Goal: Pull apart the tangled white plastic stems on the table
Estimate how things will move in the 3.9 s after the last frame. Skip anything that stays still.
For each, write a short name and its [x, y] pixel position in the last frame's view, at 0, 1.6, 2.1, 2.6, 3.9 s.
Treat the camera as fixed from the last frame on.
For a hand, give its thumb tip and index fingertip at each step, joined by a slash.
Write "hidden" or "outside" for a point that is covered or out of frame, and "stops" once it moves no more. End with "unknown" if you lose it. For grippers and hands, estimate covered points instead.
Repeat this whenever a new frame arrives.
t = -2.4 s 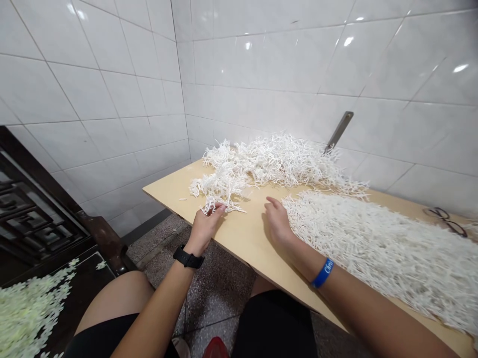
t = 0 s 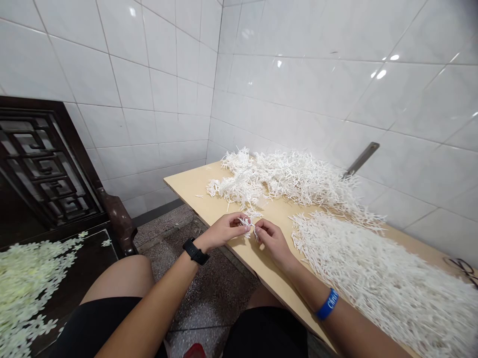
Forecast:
left hand: [253, 228]/[250, 227] [250, 219]/[238, 233] [252, 213]/[254, 211] [272, 200]/[270, 208] [322, 207]/[316, 193]
right hand: [255, 228]/[257, 234] [250, 234]/[257, 246] [254, 221]/[254, 235] [260, 215]/[260, 226] [261, 220]/[261, 228]

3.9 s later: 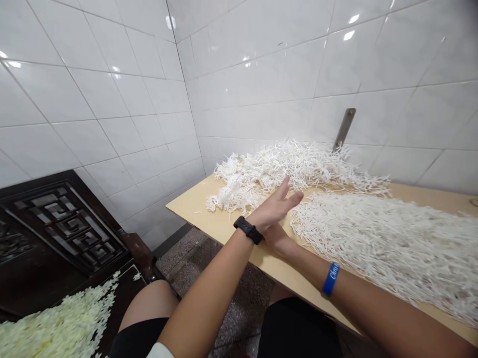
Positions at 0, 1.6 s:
left hand: [294, 193]/[289, 181] [274, 215]/[276, 210]

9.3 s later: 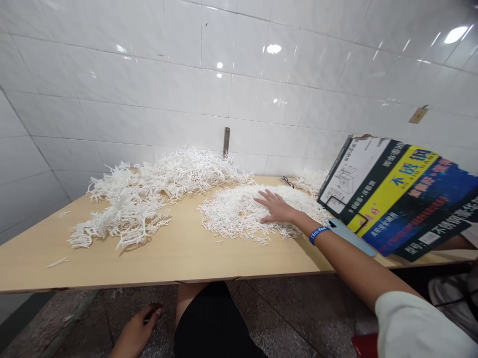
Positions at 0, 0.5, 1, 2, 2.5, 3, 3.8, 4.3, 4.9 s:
tangled clump of white plastic stems: [121, 221] [121, 221] [121, 221] [121, 221] [121, 221] [122, 219] [131, 218] [129, 222] [127, 222]
pile of separated white plastic stems: [258, 211] [265, 210] [264, 209] [261, 208] [269, 213] [246, 214] stops
left hand: [160, 308]/[163, 308] [157, 309]/[162, 310] [156, 308]/[161, 309] [157, 309]/[162, 309] [145, 301]/[156, 299] [130, 233]/[139, 234] [134, 235]/[137, 236] [137, 235]/[137, 238] [138, 236]/[137, 223]
right hand: [260, 224]/[254, 199] [244, 248]/[229, 228] [225, 247]/[213, 227] [264, 225]/[256, 212] [231, 229]/[222, 219] [147, 236]/[142, 233] [154, 220]/[158, 229] [152, 223]/[153, 221] [143, 241]/[142, 238]

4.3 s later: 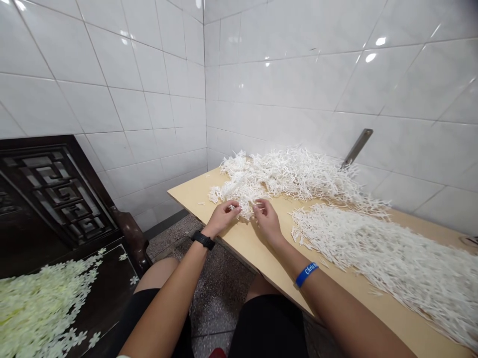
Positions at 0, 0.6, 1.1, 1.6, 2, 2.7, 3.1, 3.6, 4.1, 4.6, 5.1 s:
small sprig of white plastic stems: hidden [242, 208] [255, 208] [264, 215] [284, 239] [303, 232] [292, 251] [295, 238] [295, 243] [301, 237] [296, 246]
left hand: [243, 209]/[241, 210] [244, 210]/[245, 200] [252, 209]/[252, 209] [260, 209]/[257, 211] [256, 195]/[258, 188] [308, 242]/[303, 225] [297, 234]/[299, 242] [307, 238]/[312, 238] [300, 230]/[306, 245] [295, 232]/[301, 231] [292, 222]/[295, 236]
right hand: [255, 205]/[254, 203] [244, 215]/[244, 212] [258, 209]/[257, 215] [264, 217]/[267, 228] [282, 236]/[281, 244] [310, 229]/[308, 232] [297, 246]/[301, 261] [302, 245]/[300, 257] [297, 249]/[308, 272] [307, 239]/[304, 254] [296, 254]/[302, 276]

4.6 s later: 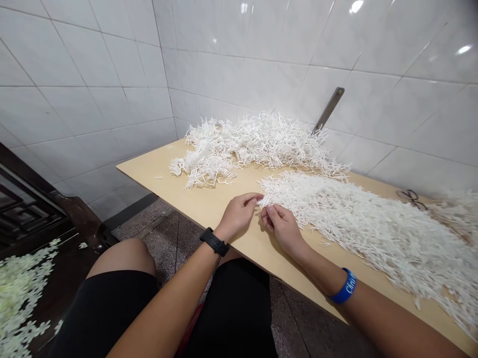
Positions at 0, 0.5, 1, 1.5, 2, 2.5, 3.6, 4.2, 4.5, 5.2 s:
tangled clump of white plastic stems: [204, 167] [204, 167] [204, 167] [204, 167] [204, 167] [204, 167] [194, 139] [217, 163] [196, 158] [196, 158]
pile of separated white plastic stems: [370, 229] [370, 229] [370, 229] [370, 229] [370, 229] [392, 233] [372, 218] stops
small sprig of white plastic stems: [263, 204] [257, 213] [264, 208] [254, 218] [251, 219] hidden hidden hidden hidden hidden
small bunch of white plastic stems: hidden hidden hidden hidden hidden hidden hidden [227, 171] [238, 191] [247, 185]
left hand: [257, 200]/[264, 198] [253, 190]/[257, 203] [266, 196]/[273, 212] [259, 200]/[261, 201] [229, 204]/[236, 206] [218, 194]/[222, 191] [190, 85]/[196, 87] [232, 148]/[232, 150] [230, 192]/[246, 185] [228, 188]/[233, 178]
right hand: [266, 204]/[263, 219] [253, 220]/[259, 240] [259, 210]/[261, 228] [259, 215]/[254, 227] [265, 184]/[264, 174] [265, 209]/[256, 193] [223, 217]/[219, 225] [237, 198]/[238, 184] [239, 194]/[248, 180] [246, 191]/[245, 187]

